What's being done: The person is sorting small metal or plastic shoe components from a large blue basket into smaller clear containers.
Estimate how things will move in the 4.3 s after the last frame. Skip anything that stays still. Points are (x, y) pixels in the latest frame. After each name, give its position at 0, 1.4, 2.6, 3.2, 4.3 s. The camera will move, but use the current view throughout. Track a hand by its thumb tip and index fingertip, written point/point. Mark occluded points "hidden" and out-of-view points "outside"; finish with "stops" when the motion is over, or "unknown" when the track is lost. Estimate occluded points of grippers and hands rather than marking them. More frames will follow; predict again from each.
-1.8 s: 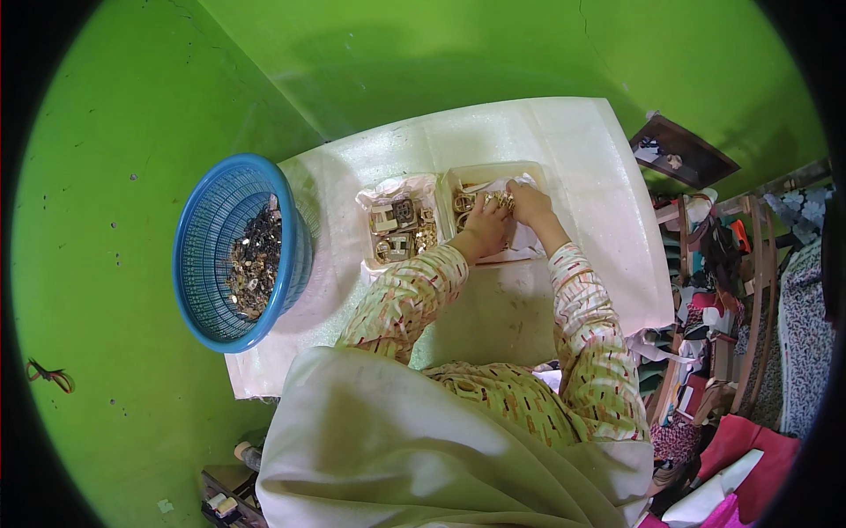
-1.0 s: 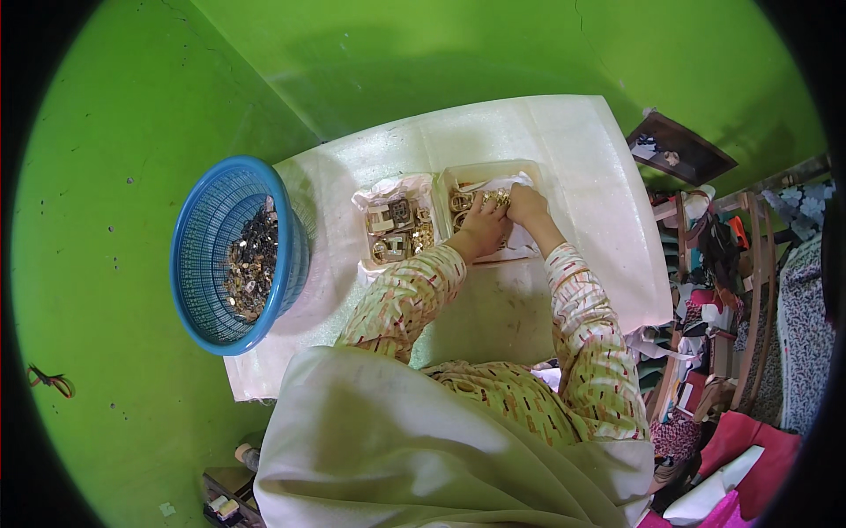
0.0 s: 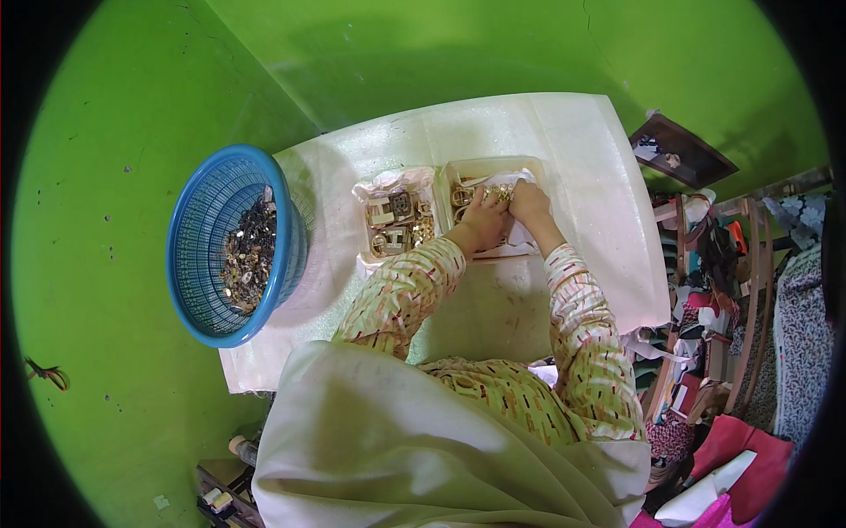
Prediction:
gold chain-link shoe ornament: (498, 193) (489, 208) stops
left hand: (500, 236)/(504, 213) (215, 323)/(194, 302) (199, 320)/(202, 305) (200, 320)/(202, 299) unknown
right hand: (515, 201)/(520, 190) (217, 322)/(198, 294) (198, 266)/(195, 266) (220, 271)/(218, 271) (239, 282)/(242, 274)

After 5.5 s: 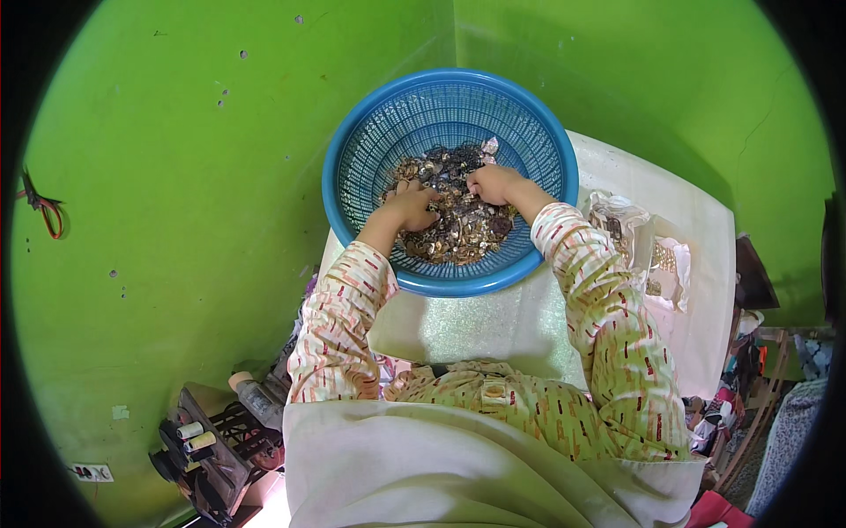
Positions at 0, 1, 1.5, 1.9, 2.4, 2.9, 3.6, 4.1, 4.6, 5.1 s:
gold chain-link shoe ornament: hidden (447, 187) (445, 178) (530, 178) (635, 180) (642, 195) (660, 222) (646, 222) stops
left hand: (435, 220)/(435, 197) (429, 207)/(426, 199) (439, 200)/(434, 197) (625, 273)/(621, 271) (766, 343)/(763, 337) (760, 336)/(758, 333) (768, 295)/(766, 298) (749, 260)/(744, 267) (734, 252)/(728, 249) (720, 267)/(726, 253)
right hand: (478, 191)/(476, 192) (456, 182)/(454, 185) (465, 186)/(465, 188) (653, 268)/(644, 270) (770, 338)/(763, 335) (759, 328)/(753, 328) (761, 292)/(757, 292) (744, 280)/(740, 280) (728, 269)/(725, 269) (729, 257)/(727, 257)

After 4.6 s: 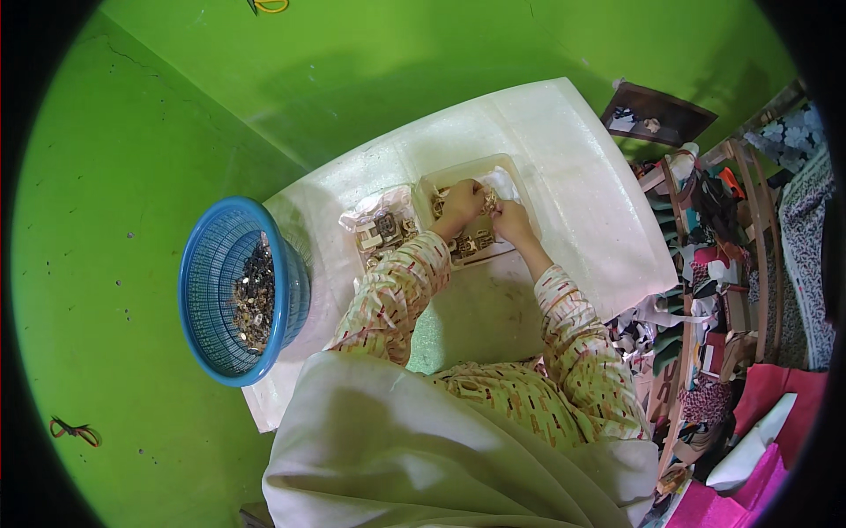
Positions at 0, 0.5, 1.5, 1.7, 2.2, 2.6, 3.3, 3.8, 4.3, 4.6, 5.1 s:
gold chain-link shoe ornament: (490, 201) (489, 192) (484, 189) (483, 188) (505, 215) stops
left hand: (482, 192)/(478, 192) (480, 219)/(487, 195) (473, 220)/(474, 193) (475, 219)/(474, 194) (449, 204)/(449, 184) (394, 267)/(387, 240) (291, 355)/(275, 334) (217, 338)/(210, 324) (227, 338)/(230, 325) (228, 327)/(233, 314) (229, 324)/(232, 311)
right hand: (492, 215)/(492, 217) (494, 197)/(496, 198) (487, 185)/(488, 186) (486, 185)/(487, 186) (483, 191)/(482, 189) (412, 264)/(402, 243) (298, 349)/(286, 328) (229, 312)/(222, 307) (246, 291)/(247, 292) (251, 291)/(255, 289) (255, 298)/(259, 292)

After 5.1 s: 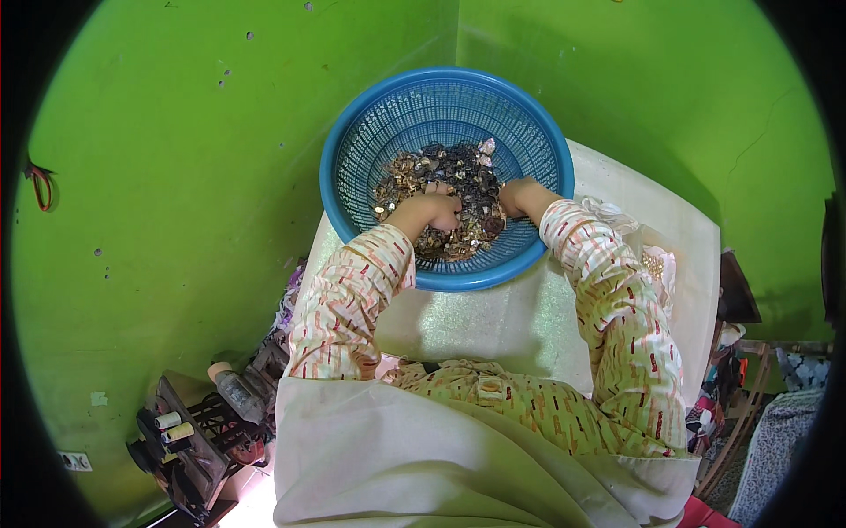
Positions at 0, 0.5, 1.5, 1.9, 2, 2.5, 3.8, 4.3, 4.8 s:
small shiny silver buckle ornament: hidden hidden (483, 188) (505, 177) (541, 182) (690, 231) (684, 295) (688, 293) (692, 294)
left hand: (457, 227)/(456, 208) (469, 225)/(467, 206) (479, 190)/(473, 190) (505, 178)/(507, 171) (537, 179)/(537, 172) (688, 224)/(685, 218) (692, 289)/(692, 288) (688, 296)/(687, 294) (694, 304)/(688, 298)
right hand: (517, 214)/(513, 207) (504, 208)/(497, 210) (487, 186)/(483, 183) (514, 180)/(510, 177) (542, 188)/(538, 180) (697, 239)/(694, 227) (690, 296)/(684, 292) stops

